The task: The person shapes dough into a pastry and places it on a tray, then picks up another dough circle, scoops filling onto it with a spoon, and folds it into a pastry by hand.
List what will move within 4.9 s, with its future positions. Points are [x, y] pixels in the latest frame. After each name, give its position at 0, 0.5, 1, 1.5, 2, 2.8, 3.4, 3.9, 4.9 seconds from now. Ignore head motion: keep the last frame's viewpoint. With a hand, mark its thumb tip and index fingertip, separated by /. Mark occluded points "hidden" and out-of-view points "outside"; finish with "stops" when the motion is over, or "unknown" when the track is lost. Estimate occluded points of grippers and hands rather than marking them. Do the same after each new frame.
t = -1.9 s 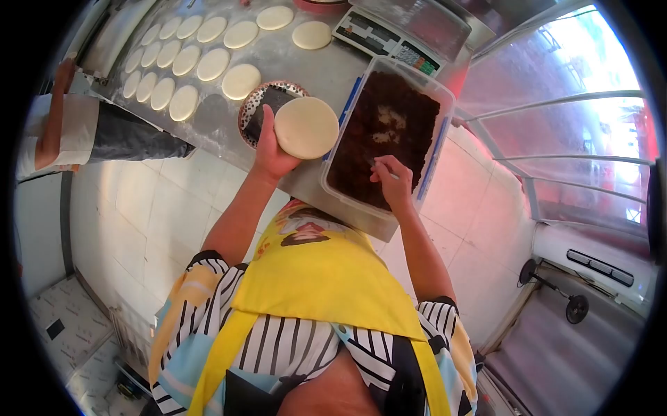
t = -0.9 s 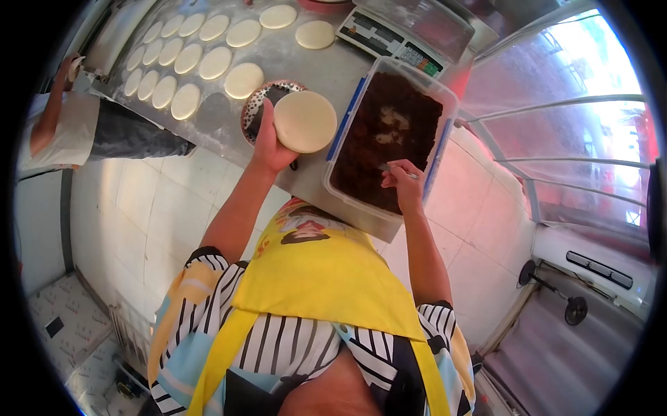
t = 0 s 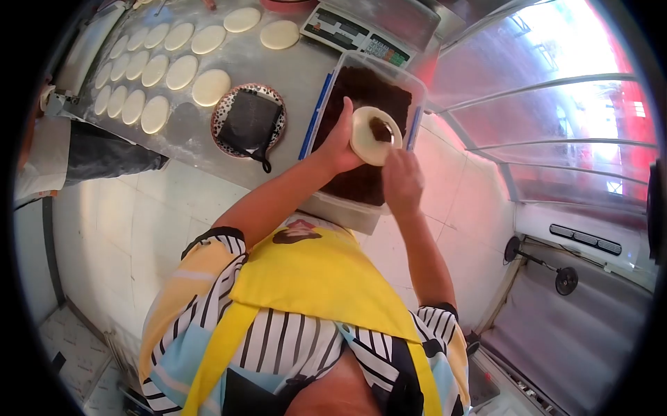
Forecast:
round dough piece / pastry: [375, 135] [363, 133] [338, 125] [357, 151] [330, 146] [189, 152] [156, 150] [129, 196] [199, 285]
metal spoon: [391, 139] [384, 140] [366, 165] [344, 194] [344, 194] hidden hidden hidden hidden
left hand: [346, 99]/[382, 113] [334, 96]/[372, 109] [303, 96]/[340, 101] [327, 116]/[360, 124] [327, 201]/[308, 123] [193, 174]/[167, 143] [144, 170]/[129, 146] [121, 222]/[112, 208] [181, 302]/[192, 264]
right hand: [390, 159]/[390, 149] [406, 144]/[400, 140] [377, 176]/[382, 169] [351, 191]/[369, 132] [318, 178]/[355, 117] [207, 172]/[205, 133] [179, 145]/[174, 130] [149, 183]/[139, 173] [224, 298]/[186, 268]

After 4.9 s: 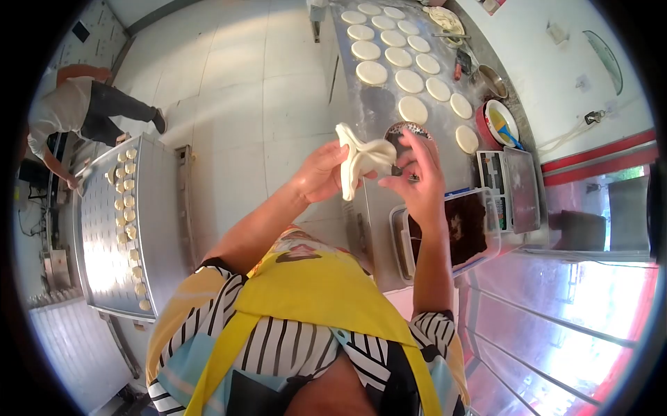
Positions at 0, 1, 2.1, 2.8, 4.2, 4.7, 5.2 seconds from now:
round dough piece / pastry: [360, 156] [310, 141] [286, 132] [280, 132] [272, 123] [278, 117] [287, 121]
left hand: [345, 141]/[368, 145] [304, 128]/[321, 140] [280, 118]/[297, 132] [270, 122]/[287, 126] [258, 112]/[274, 116] [261, 107]/[285, 107] [276, 110]/[300, 116]
right hand: [375, 180]/[397, 141] [322, 148]/[323, 131] [291, 141]/[301, 128] [296, 130]/[307, 120] [295, 121]/[302, 110] [314, 110]/[328, 97] [296, 125]/[299, 115]

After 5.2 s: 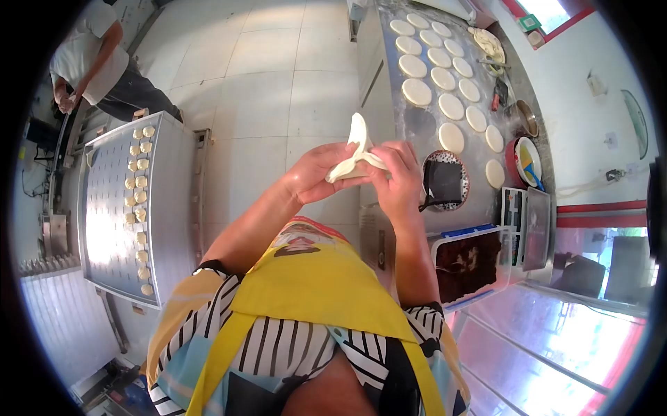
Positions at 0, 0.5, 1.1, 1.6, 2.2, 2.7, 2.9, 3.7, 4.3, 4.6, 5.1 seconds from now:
round dough piece / pastry: [359, 154] [352, 153] [352, 150] [345, 128] [343, 156] [325, 147] [320, 144] [287, 137] [246, 130] [222, 139] [179, 169]
left hand: [348, 139]/[369, 148] [341, 139]/[362, 146] [337, 133]/[357, 142] [332, 125]/[352, 117] [335, 144]/[356, 150] [312, 135]/[334, 142] [307, 134]/[328, 139] [278, 125]/[301, 130] [239, 129]/[261, 129] [208, 140]/[227, 132] [186, 176]/[187, 166]
right hand: [368, 160]/[375, 152] [370, 159]/[379, 150] [381, 164]/[390, 153] [361, 162]/[385, 141] [350, 159]/[361, 151] [344, 150]/[354, 145] [344, 149]/[354, 142] [307, 140]/[309, 123] [256, 139]/[251, 130] [241, 132]/[242, 125] [189, 163]/[183, 152]

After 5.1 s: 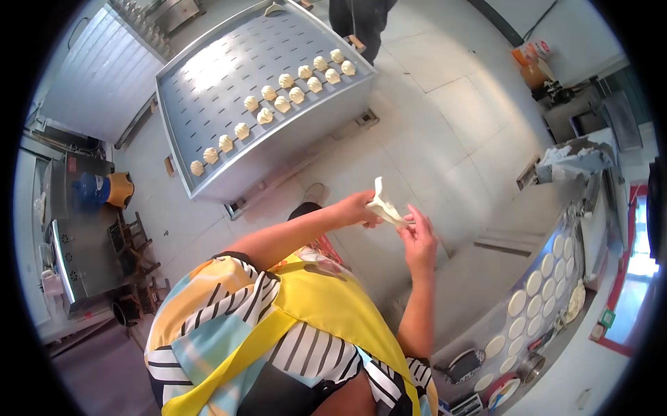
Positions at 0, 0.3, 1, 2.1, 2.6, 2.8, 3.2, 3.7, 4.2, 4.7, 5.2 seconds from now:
round dough piece / pastry: [384, 207] [304, 78] [288, 57] hidden hidden hidden hidden hidden hidden hidden hidden
round dough piece / pastry: [517, 303] [517, 303] [517, 303] [517, 303] [517, 303] [516, 305] [516, 352] [471, 372] [474, 372] [465, 368] [495, 361]
left hand: [381, 221]/[386, 205] [307, 85]/[307, 83] [289, 67]/[287, 64] [510, 322]/[526, 310] [514, 301]/[525, 292] [521, 303]/[523, 294] [525, 350]/[525, 346] [465, 361]/[471, 370] [499, 353]/[502, 354] [497, 356]/[496, 357] [504, 347]/[491, 359]
right hand: [402, 226]/[409, 211] [358, 174]/[364, 164] [361, 160]/[367, 159] [456, 352]/[458, 353] [490, 350]/[491, 348] [497, 346]/[499, 343] [506, 362]/[505, 356] [472, 379]/[467, 380] [478, 373]/[480, 365] [462, 377]/[461, 381] [484, 376]/[486, 375]

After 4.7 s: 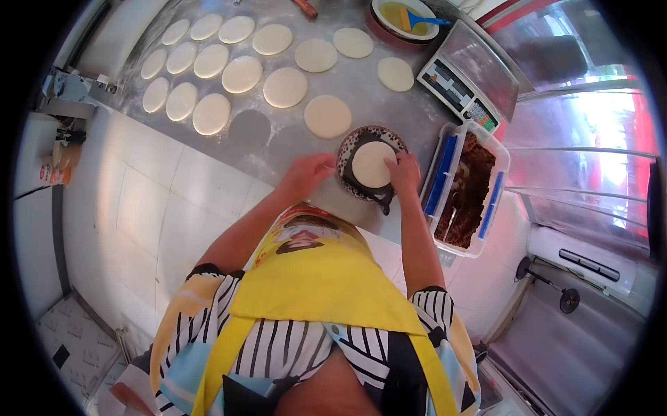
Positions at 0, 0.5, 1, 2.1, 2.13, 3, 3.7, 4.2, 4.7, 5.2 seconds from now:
round dough piece / pastry: [373, 164] [335, 198] [423, 223] [439, 199] [440, 199] hidden hidden [440, 193] [463, 190] [490, 198]
metal spoon: [450, 220] [450, 220] [453, 220] [472, 196] [471, 194] [461, 209] [459, 210] [455, 211] [495, 213] [509, 205]
left hand: [330, 173]/[333, 160] [308, 182]/[340, 174] [390, 211]/[425, 193] [408, 182]/[440, 175] [410, 183]/[441, 175] unknown
right hand: [390, 160]/[397, 155] [367, 216]/[366, 209] [453, 238]/[449, 233] [483, 200]/[478, 202] [483, 201]/[478, 202] [473, 210]/[469, 210] [476, 212]/[470, 211] [472, 213]/[466, 211] [516, 222]/[511, 219] [514, 228]/[517, 221]

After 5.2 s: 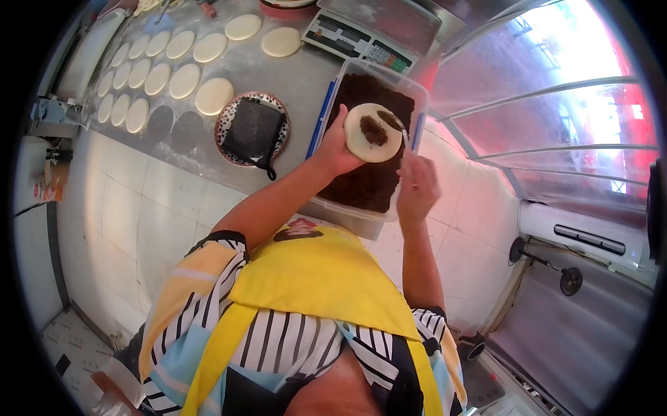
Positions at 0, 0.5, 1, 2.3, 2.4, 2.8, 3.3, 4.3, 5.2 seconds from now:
round dough piece / pastry: [373, 132] [368, 134] [314, 114] [344, 138] [331, 133] [307, 127] [306, 149] [299, 164] [148, 249]
metal spoon: [404, 136] [388, 146] [364, 174] [394, 144] [402, 151] [355, 182] [357, 160] hidden [259, 264]
left hand: [343, 106]/[378, 109] [338, 108]/[374, 111] [279, 97]/[313, 91] [315, 113]/[348, 114] [299, 112]/[330, 108] [271, 110]/[304, 104] [273, 134]/[303, 129] [252, 145]/[294, 136] [168, 288]/[126, 252]
right hand: [407, 162]/[409, 151] [415, 155]/[408, 150] [374, 176]/[372, 173] [420, 160]/[414, 153] [417, 177]/[413, 169] [358, 196]/[357, 192] [359, 170]/[359, 169] [314, 205]/[319, 146] [165, 266]/[158, 213]

